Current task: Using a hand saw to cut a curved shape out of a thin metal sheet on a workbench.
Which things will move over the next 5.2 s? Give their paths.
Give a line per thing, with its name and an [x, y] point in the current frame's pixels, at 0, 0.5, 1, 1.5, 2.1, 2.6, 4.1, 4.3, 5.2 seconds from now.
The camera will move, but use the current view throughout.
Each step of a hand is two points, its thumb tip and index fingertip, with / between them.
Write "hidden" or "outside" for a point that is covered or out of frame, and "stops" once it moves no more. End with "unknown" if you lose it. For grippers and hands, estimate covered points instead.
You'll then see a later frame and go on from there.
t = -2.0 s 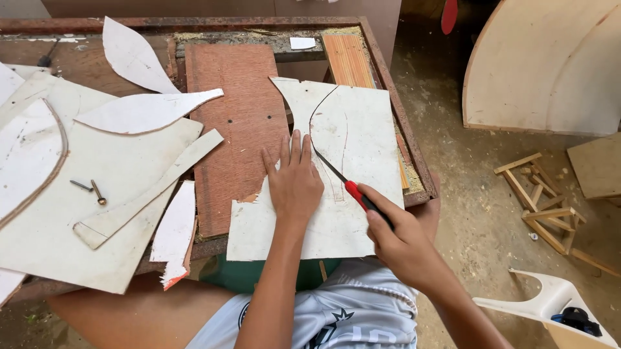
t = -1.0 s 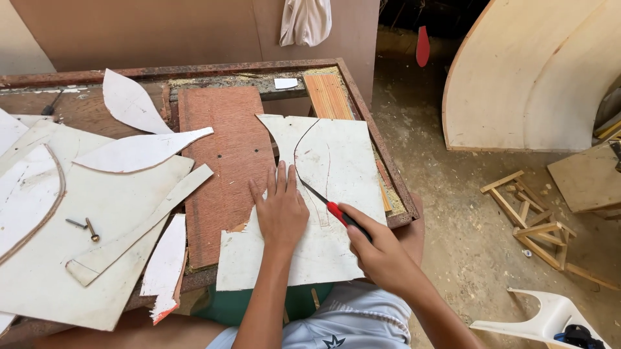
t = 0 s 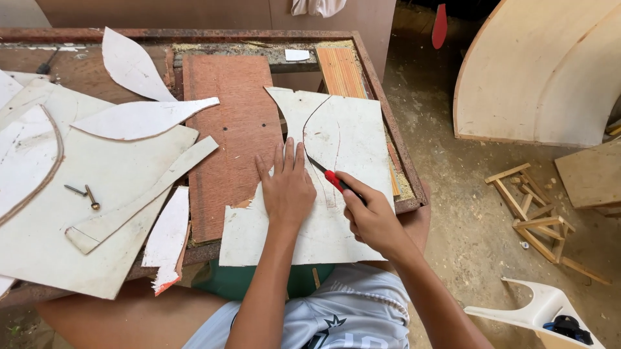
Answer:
hand saw with red and black handle: [331, 176] [357, 208] [319, 166] [369, 218] [316, 167] [365, 211] [337, 192] [314, 168] [360, 210]
right hand: [348, 193]/[335, 174] [378, 233]/[363, 204] [332, 176]/[323, 160] [404, 250]/[378, 222] [328, 176]/[318, 161] [400, 242]/[377, 210] [354, 213]/[342, 191] [322, 180]/[317, 161] [386, 236]/[369, 208]

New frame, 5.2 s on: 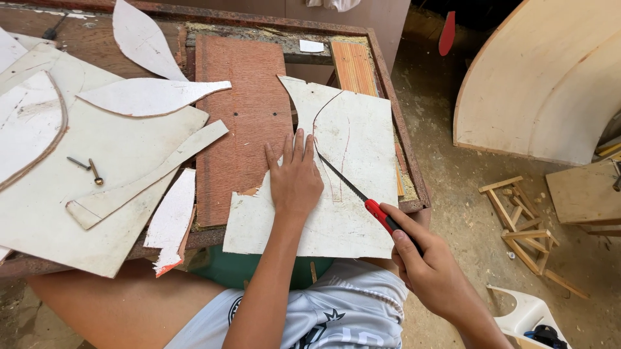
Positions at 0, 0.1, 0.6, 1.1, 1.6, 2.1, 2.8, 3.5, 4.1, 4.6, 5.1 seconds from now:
hand saw with red and black handle: [372, 206] [369, 201] [336, 173] [337, 162] [356, 180] [356, 199] [354, 181] [344, 182] [355, 180] [383, 215] [333, 166]
right hand: [397, 233]/[380, 205] [393, 224]/[376, 198] [345, 185]/[337, 167] [356, 173]/[345, 160] [380, 199]/[365, 179] [372, 228]/[368, 196] [379, 200]/[361, 179] [361, 198]/[349, 178] [381, 198]/[366, 177] [411, 244]/[393, 214] [345, 174]/[336, 163]

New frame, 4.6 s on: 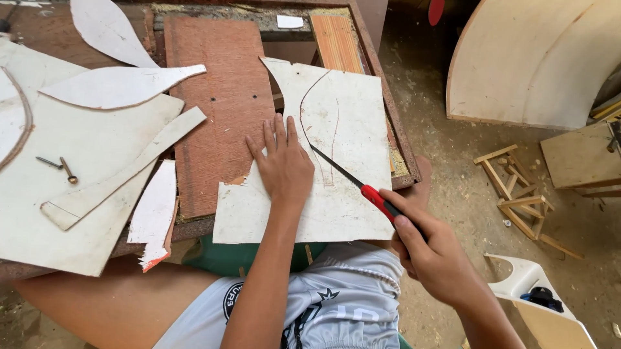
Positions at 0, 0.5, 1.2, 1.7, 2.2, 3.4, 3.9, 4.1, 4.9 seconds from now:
hand saw with red and black handle: [369, 192] [317, 145] [355, 176] [365, 189] [318, 141] [318, 153] [354, 169] [368, 190] [321, 144]
right hand: [398, 219]/[379, 190] [330, 153]/[321, 142] [380, 203]/[366, 175] [392, 213]/[375, 187] [333, 149]/[324, 137] [328, 161]/[321, 148] [386, 188]/[365, 165] [405, 218]/[381, 189] [336, 151]/[326, 140]

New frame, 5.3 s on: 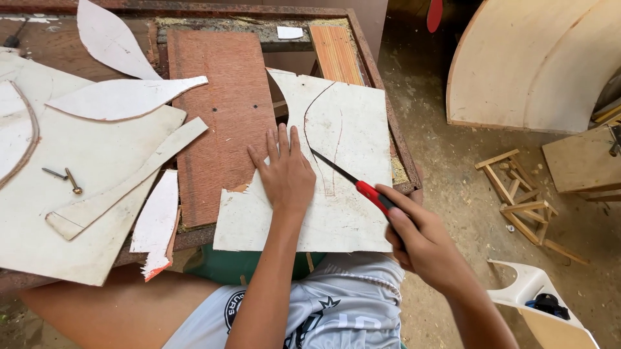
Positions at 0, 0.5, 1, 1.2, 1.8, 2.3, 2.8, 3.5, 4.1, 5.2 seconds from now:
hand saw with red and black handle: [363, 187] [367, 209] [319, 158] [329, 159] [363, 205] [329, 176] [334, 173] [335, 163] [335, 166] [403, 191]
left hand: [303, 156]/[293, 125] [303, 157]/[294, 126] [301, 154]/[297, 130] [300, 155]/[294, 130] [302, 155]/[293, 127] [300, 156]/[293, 129] [304, 158]/[299, 131] [317, 168]/[310, 140] [318, 168]/[307, 140] [320, 170]/[304, 140]
right hand: [392, 212]/[375, 186] [394, 239]/[376, 207] [331, 167]/[322, 153] [347, 168]/[336, 153] [390, 232]/[374, 203] [343, 193]/[332, 174] [355, 184]/[347, 168] [357, 167]/[344, 157] [357, 176]/[346, 158] [454, 229]/[434, 194]

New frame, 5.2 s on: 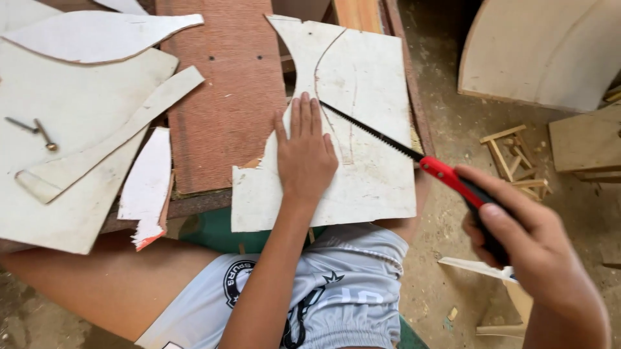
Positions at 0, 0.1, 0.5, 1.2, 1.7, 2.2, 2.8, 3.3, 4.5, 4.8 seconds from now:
hand saw with red and black handle: [429, 165] [429, 174] [434, 199] [392, 177] [377, 162] [394, 163] [360, 153] [389, 172] [357, 78] [362, 94]
white sheet with drawn leaf outline and curved cut: [336, 125] [337, 124] [338, 124] [338, 125] [338, 124] [342, 128] [342, 130] [341, 129] [319, 81] [320, 84]
left hand: [331, 134]/[315, 97] [329, 132]/[314, 95] [328, 133]/[315, 97] [329, 132]/[315, 96] [329, 132]/[315, 96] [334, 134]/[323, 99] [331, 134]/[321, 101] [331, 133]/[319, 97] [307, 77]/[301, 41] [307, 77]/[304, 43]
right hand: [485, 211]/[464, 170] [482, 221]/[458, 180] [486, 248]/[461, 207] [418, 218]/[403, 178] [398, 197]/[385, 163] [415, 202]/[397, 168] [369, 179]/[361, 148] [417, 211]/[407, 176] [383, 115]/[374, 85] [383, 135]/[377, 108]

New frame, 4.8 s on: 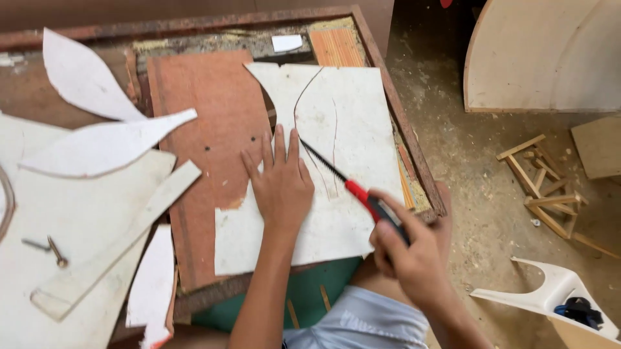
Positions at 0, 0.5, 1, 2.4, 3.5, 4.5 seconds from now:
hand saw with red and black handle: [353, 187] [367, 198] [420, 198] [565, 312] [399, 239] [390, 211]
white sheet with drawn leaf outline and curved cut: [315, 166] [319, 170] [328, 176] [333, 178] [309, 148] [307, 147]
left hand: [302, 160]/[296, 130] [301, 162]/[291, 133] [302, 166]/[290, 139] [328, 245]/[325, 205] [337, 219]/[310, 168] [305, 174]/[285, 138]
right hand: [379, 230]/[371, 198] [406, 242]/[395, 210] [471, 246]/[451, 211] outside/[591, 307] [443, 293]/[428, 251] [431, 257]/[400, 209]

